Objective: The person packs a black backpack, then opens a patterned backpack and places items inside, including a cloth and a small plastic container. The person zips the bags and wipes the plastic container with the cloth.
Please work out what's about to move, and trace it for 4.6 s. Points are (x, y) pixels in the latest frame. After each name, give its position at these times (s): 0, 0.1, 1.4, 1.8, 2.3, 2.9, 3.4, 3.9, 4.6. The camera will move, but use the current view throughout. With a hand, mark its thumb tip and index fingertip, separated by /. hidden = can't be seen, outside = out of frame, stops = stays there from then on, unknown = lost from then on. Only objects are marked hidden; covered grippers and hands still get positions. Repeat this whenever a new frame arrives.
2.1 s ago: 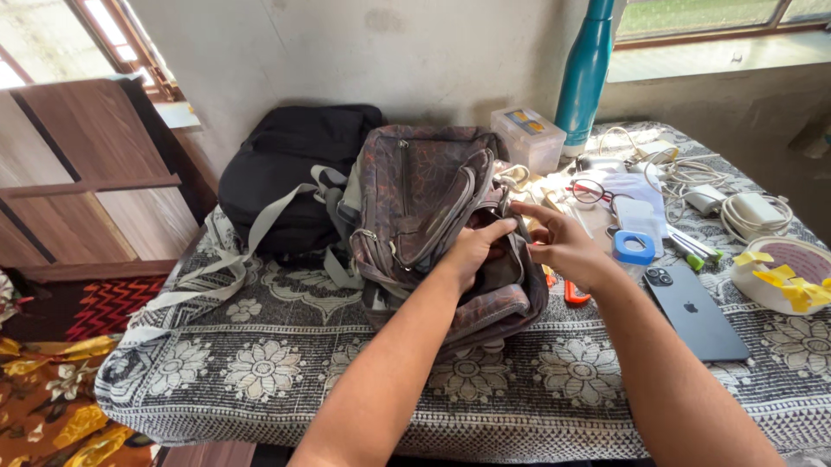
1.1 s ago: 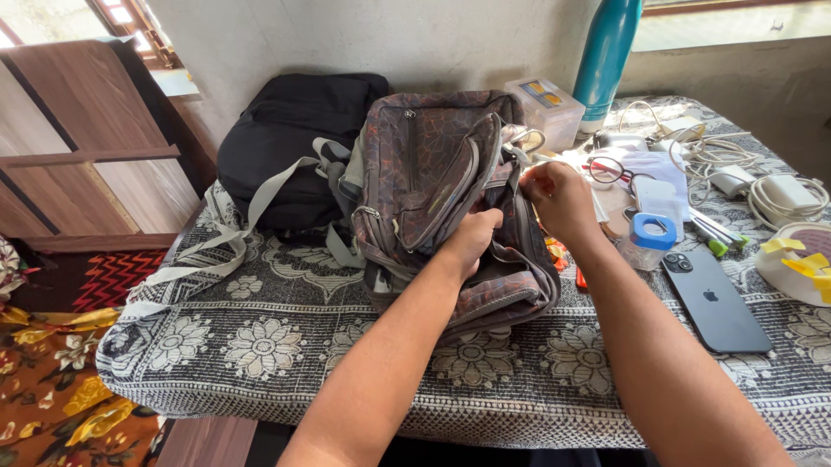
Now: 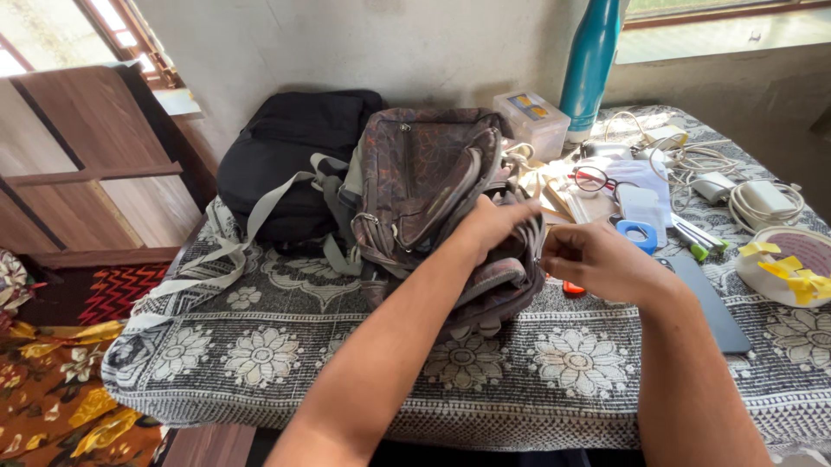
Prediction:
brown patterned backpack: (444, 218) (445, 221) (438, 225) (455, 222) (444, 223) (443, 227) (458, 223) (459, 237) (462, 133)
left hand: (533, 204)/(500, 205) (542, 227)/(507, 224) (438, 283)/(431, 248) (424, 348)/(416, 323) (396, 307)/(396, 297) (368, 270)/(374, 264) (361, 222)/(361, 213) (368, 217)/(352, 218) (331, 120)/(327, 97)
right hand: (544, 270)/(552, 268) (546, 271)/(556, 266) (409, 347)/(411, 337) (421, 336)/(420, 332) (448, 301)/(445, 293) (464, 283)/(467, 269) (516, 257)/(525, 242) (528, 218)/(511, 221) (560, 90)/(579, 29)

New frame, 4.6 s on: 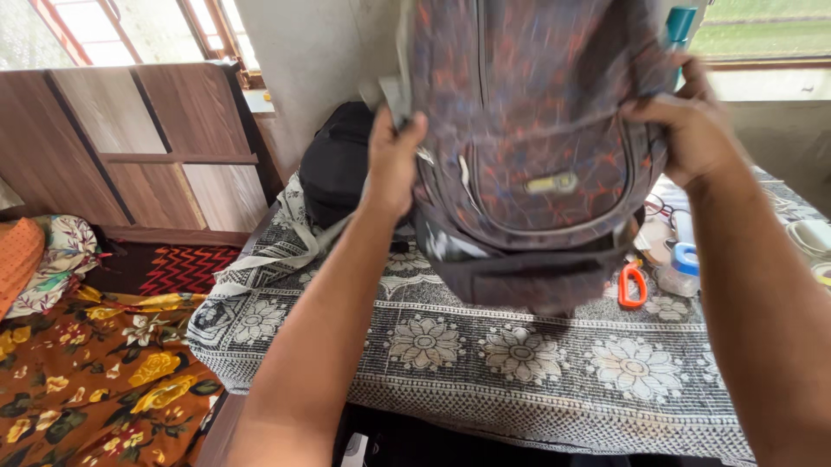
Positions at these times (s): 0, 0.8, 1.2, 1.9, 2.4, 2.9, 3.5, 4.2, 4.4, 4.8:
brown patterned backpack: (532, 143) (505, 63) (508, 78) (511, 119) (525, 227) (529, 210) stops
black backpack: (338, 166) (338, 166) (338, 166) (338, 166) (338, 166) (338, 166) (306, 122) (342, 135) (335, 129) (326, 123)
left hand: (419, 120)/(415, 100) (405, 51)/(399, 29) (401, 30)/(399, 14) outside (494, 226)/(472, 194) (330, 159)/(301, 147) (312, 183)/(296, 184) (287, 166)/(282, 174) (319, 159)/(306, 177) (312, 165)/(306, 172)
right hand: (633, 111)/(656, 58) (582, 17)/(588, 1) (605, 1)/outside outside (577, 189)/(591, 169) (382, 153)/(396, 159) (389, 170)/(436, 166) (395, 164)/(434, 161) (397, 164)/(424, 162) (387, 166)/(412, 151)

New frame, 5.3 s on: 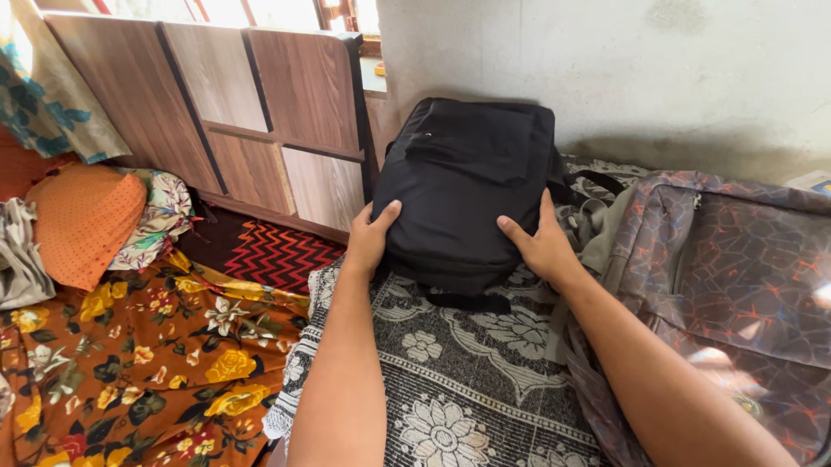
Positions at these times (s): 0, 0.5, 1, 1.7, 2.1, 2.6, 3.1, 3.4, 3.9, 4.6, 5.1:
brown patterned backpack: (727, 311) (727, 311) (727, 311) (727, 311) (727, 311) (729, 363) (668, 280) (629, 274) (639, 279) (678, 215) (655, 198)
black backpack: (465, 192) (478, 194) (484, 194) (470, 187) (476, 194) stops
cream cloth: hidden hidden hidden hidden hidden hidden hidden hidden hidden (767, 326) (791, 308)
left hand: (395, 200)/(392, 195) (427, 205)/(407, 178) (428, 208)/(412, 182) (413, 192)/(386, 170) (417, 195)/(405, 170) (641, 321)/(590, 255) (593, 234)/(582, 191) (566, 242)/(563, 205) outside/(770, 337) (697, 184)/(693, 148) (629, 154)/(608, 136)
right hand: (500, 219)/(543, 184) (449, 214)/(438, 176) (451, 153)/(448, 123) (502, 190)/(541, 171) (561, 192)/(595, 162) (827, 339)/outside (789, 250)/outside (692, 254)/(725, 219) (781, 289)/(776, 278) (814, 348)/(821, 318) (828, 323)/(830, 334)

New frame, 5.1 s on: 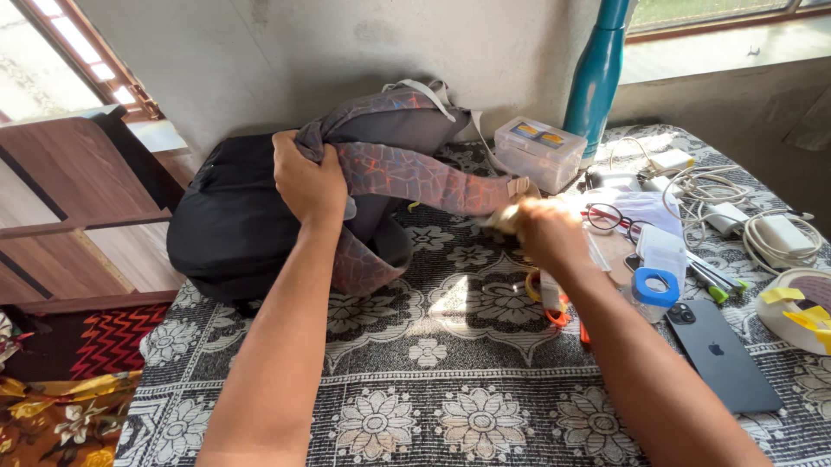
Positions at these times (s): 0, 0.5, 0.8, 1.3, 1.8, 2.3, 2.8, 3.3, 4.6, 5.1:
brown patterned backpack: (383, 169) (380, 172) (408, 215) (424, 216) stops
cream cloth: (513, 214) (632, 142) (584, 192) (578, 191) (601, 190) (601, 190) (601, 190) (601, 190) (592, 181) (571, 195)
clear plastic box with hinged lid: (539, 153) (539, 153) (539, 153) (539, 153) (539, 153) (539, 153) (539, 153) (560, 139) (467, 242) (401, 224)
small yellow tape roll: (536, 285) (536, 285) (536, 285) (536, 285) (547, 287) (557, 288) hidden hidden (587, 273) (587, 273)
left hand: (325, 145)/(300, 137) (328, 144)/(306, 137) (421, 196)/(408, 174) (507, 293)/(491, 229) (441, 297)/(454, 266) (444, 305)/(463, 269) (486, 287)/(471, 247) (554, 182)/(567, 146) (474, 262)/(440, 189) (407, 258)/(356, 197)
right hand: (526, 216)/(532, 223) (677, 140)/(672, 113) (599, 196)/(607, 193) (558, 196)/(586, 153) (511, 255)/(513, 228) (549, 297)/(554, 258) (572, 261)/(584, 222) (562, 247)/(590, 198) (557, 195)/(608, 173) (590, 182)/(594, 182)

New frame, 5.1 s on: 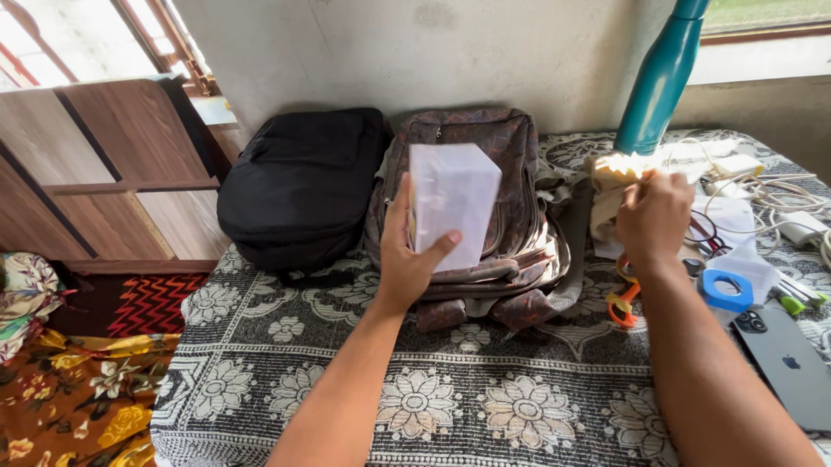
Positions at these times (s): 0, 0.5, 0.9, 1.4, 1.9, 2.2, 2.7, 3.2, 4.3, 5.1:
cream cloth: (615, 197) (594, 220) (546, 260) (539, 272) (533, 275) (529, 275) (495, 229) (473, 224) (504, 236) (494, 233)
clear plastic box with hinged lid: (452, 205) (478, 233) (482, 234) (495, 228) (475, 222) (472, 218) (436, 221) (429, 223) (423, 228) (419, 230)
left hand: (456, 237)/(410, 176) (464, 256)/(446, 202) (471, 249)/(447, 209) (473, 260)/(463, 216) (379, 207)/(369, 193) (475, 258)/(465, 228) (460, 261)/(470, 202) (428, 216)/(459, 194) (420, 220)/(445, 203) (457, 249)/(468, 246)
right hand: (637, 184)/(640, 185) (624, 167)/(635, 148) (546, 209)/(539, 189) (519, 216)/(528, 200) (512, 225)/(523, 203) (507, 232)/(526, 201) (493, 249)/(488, 202) (468, 256)/(466, 201) (503, 216)/(491, 212) (496, 240)/(474, 222)

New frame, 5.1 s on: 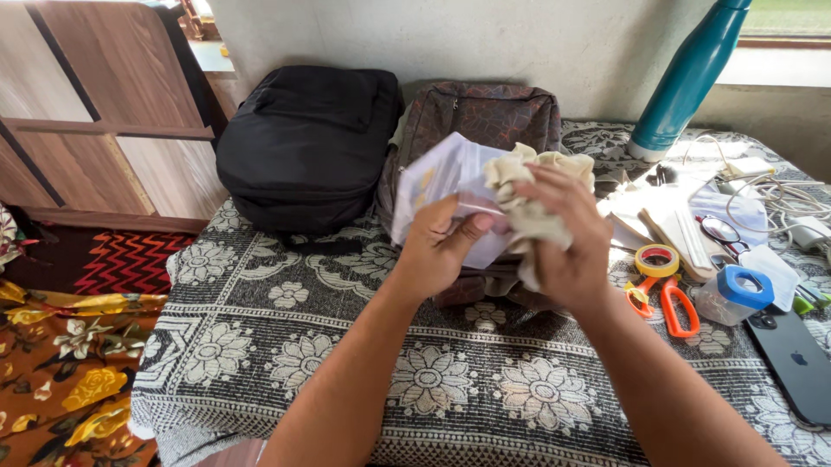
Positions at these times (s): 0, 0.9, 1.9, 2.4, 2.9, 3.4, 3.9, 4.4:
cream cloth: (535, 205) (528, 210) (517, 220) (515, 221) (516, 220) (517, 205) (547, 203) (549, 194)
clear plastic box with hinged lid: (452, 197) (463, 209) (462, 216) (461, 215) (464, 213) (469, 170) (485, 179) (477, 166)
left hand: (492, 220)/(502, 218) (486, 205)/(502, 199) (453, 185)/(466, 222) (455, 202)/(453, 239) (462, 203)/(474, 207) (463, 210)/(476, 209) (480, 221)/(493, 224) (442, 192)/(451, 176)
right hand: (539, 213)/(518, 191) (543, 227)/(519, 191) (523, 201)/(512, 197) (515, 213)/(508, 197) (517, 210)/(516, 186) (517, 204)/(528, 162) (557, 182)/(567, 148) (561, 184)/(564, 157)

